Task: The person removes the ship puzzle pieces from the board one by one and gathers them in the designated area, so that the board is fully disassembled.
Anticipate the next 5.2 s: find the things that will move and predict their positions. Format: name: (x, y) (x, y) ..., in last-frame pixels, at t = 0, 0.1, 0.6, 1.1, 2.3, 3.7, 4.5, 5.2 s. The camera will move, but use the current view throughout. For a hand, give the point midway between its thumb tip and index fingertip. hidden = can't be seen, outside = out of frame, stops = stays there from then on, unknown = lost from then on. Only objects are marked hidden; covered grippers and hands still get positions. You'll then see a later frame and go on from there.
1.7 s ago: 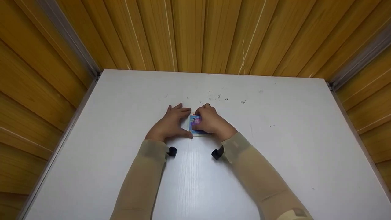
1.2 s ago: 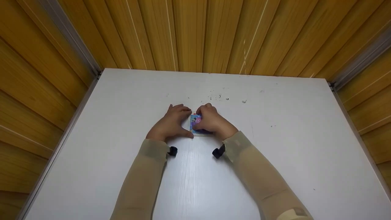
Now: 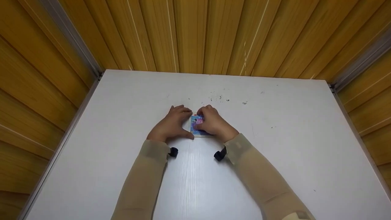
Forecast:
light blue corner puzzle piece with dark figure: (194, 119) (194, 119) (194, 119) (194, 119) (195, 118) (200, 110) (215, 101) (227, 100)
right hand: (199, 122) (199, 122) (200, 120) (199, 120) (200, 120) (205, 112) (220, 101) (233, 100)

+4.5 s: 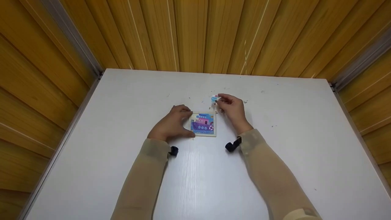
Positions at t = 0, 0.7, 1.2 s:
light blue corner puzzle piece with dark figure: (215, 100) (227, 99) hidden
right hand: (220, 100) (233, 99) unknown

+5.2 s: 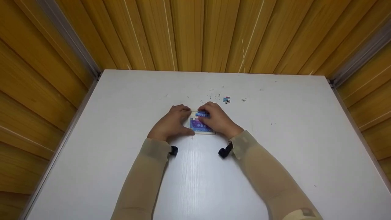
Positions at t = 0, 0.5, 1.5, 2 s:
blue and pink edge puzzle piece: (202, 115) (201, 115) (205, 107) (212, 101)
right hand: (201, 116) (201, 116) (207, 107) (214, 103)

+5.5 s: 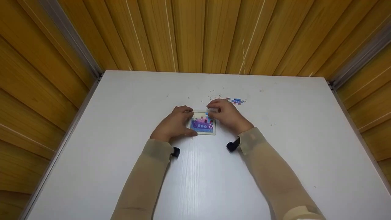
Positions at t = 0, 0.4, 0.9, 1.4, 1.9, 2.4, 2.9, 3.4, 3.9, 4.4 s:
sky blue corner puzzle piece: (209, 115) (210, 116) (210, 116) (209, 115) (208, 115) (208, 116) (208, 115) (211, 112) (221, 104) (235, 97)
right hand: (210, 113) (208, 118) (209, 121) (208, 121) (208, 118) (208, 118) (207, 117) (210, 113) (221, 106) (236, 98)

